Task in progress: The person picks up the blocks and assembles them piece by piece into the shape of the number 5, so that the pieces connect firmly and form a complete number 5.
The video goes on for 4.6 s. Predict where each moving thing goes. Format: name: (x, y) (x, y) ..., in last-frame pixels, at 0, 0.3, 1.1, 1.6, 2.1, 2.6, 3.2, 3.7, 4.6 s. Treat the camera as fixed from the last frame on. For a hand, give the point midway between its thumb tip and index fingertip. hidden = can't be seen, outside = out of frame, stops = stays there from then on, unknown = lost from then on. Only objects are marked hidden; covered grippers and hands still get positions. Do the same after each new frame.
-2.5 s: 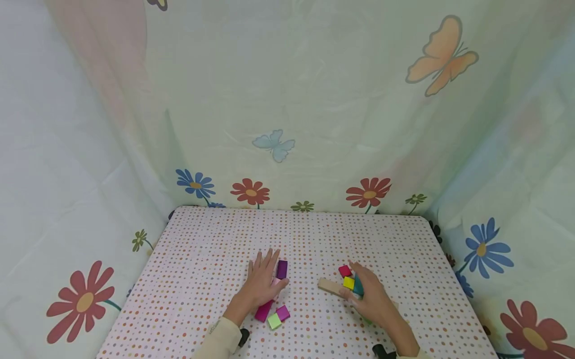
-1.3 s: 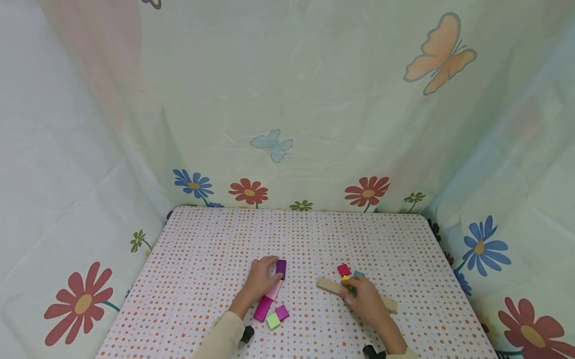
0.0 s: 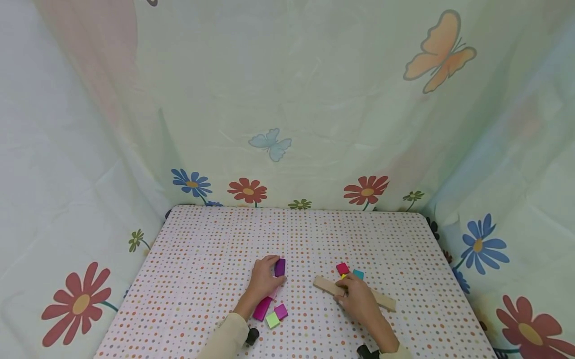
purple rectangular block: (279, 267) (282, 265) (292, 279) (292, 279) (295, 276) stops
long plain wooden block: (329, 286) (328, 284) (321, 279) (321, 279) (318, 273) (316, 269) stops
left hand: (295, 267) (297, 265) (308, 279) (305, 278) (308, 276) (309, 274) (308, 273) (308, 273) (291, 271)
right hand: (348, 292) (347, 288) (340, 281) (345, 282) (342, 274) (340, 270) (339, 269) (339, 269) (373, 272)

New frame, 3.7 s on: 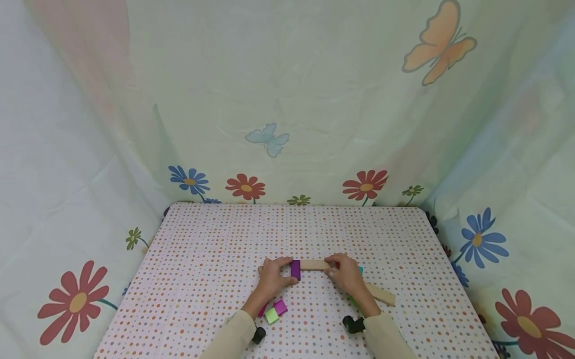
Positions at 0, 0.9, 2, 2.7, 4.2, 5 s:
long plain wooden block: (381, 294) (381, 294) (378, 292) (380, 292) (375, 282) (335, 290)
light pink rectangular block: hidden (272, 286) (272, 282) (272, 280) (281, 275) (296, 294)
magenta rectangular block: (262, 310) (262, 310) (262, 310) (262, 304) (261, 304) (258, 293)
left hand: (308, 269) (290, 268) (290, 279) (290, 279) (297, 276) (312, 296)
right hand: (338, 265) (372, 268) (390, 289) (392, 289) (391, 282) (351, 290)

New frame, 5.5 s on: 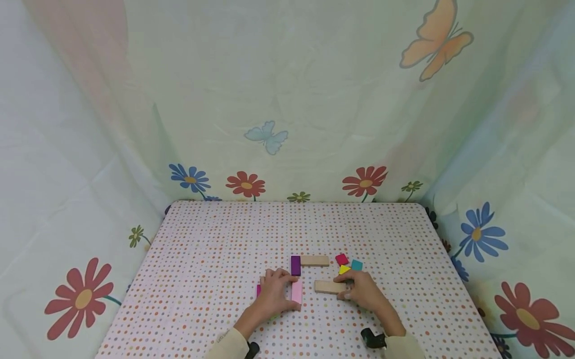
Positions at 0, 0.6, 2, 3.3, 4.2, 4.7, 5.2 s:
long plain wooden block: (331, 287) (331, 287) (321, 285) stops
left hand: (313, 293) (310, 296) (311, 288) (311, 288) (317, 276) (326, 284) (327, 287)
right hand: (348, 289) (355, 288) (345, 281) (341, 280) (357, 257) stops

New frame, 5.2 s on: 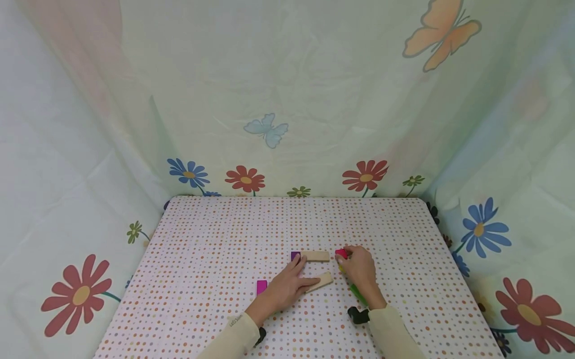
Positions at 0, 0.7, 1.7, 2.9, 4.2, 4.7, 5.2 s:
right hand: (354, 253) (352, 255) (347, 257) (354, 261) (349, 275) stops

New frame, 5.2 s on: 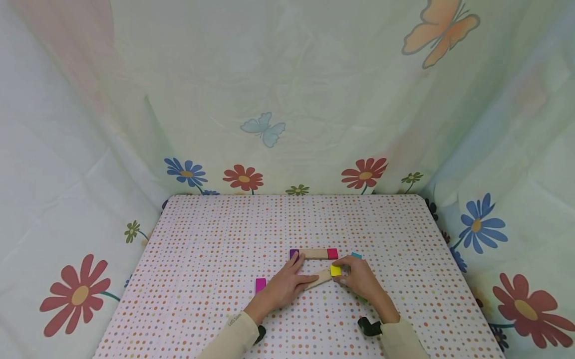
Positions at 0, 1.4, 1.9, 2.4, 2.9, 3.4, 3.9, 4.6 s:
teal rectangular block: (356, 256) (355, 264) (355, 264) (354, 263) (348, 286) (342, 296) (340, 294) (340, 290)
right hand: (346, 273) (368, 261) (366, 262) (365, 262) (357, 285) (351, 298) stops

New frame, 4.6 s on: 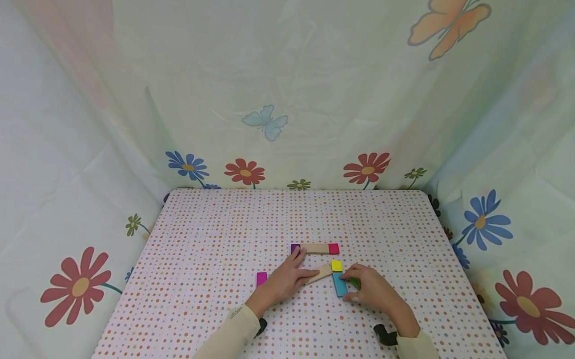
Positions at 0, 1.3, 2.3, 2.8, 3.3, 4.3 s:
green rectangular block: (356, 283) (360, 282) (362, 284) (342, 279) (319, 296) (319, 298)
right hand: (352, 290) (363, 280) (370, 284) (351, 280) (328, 299) (349, 274)

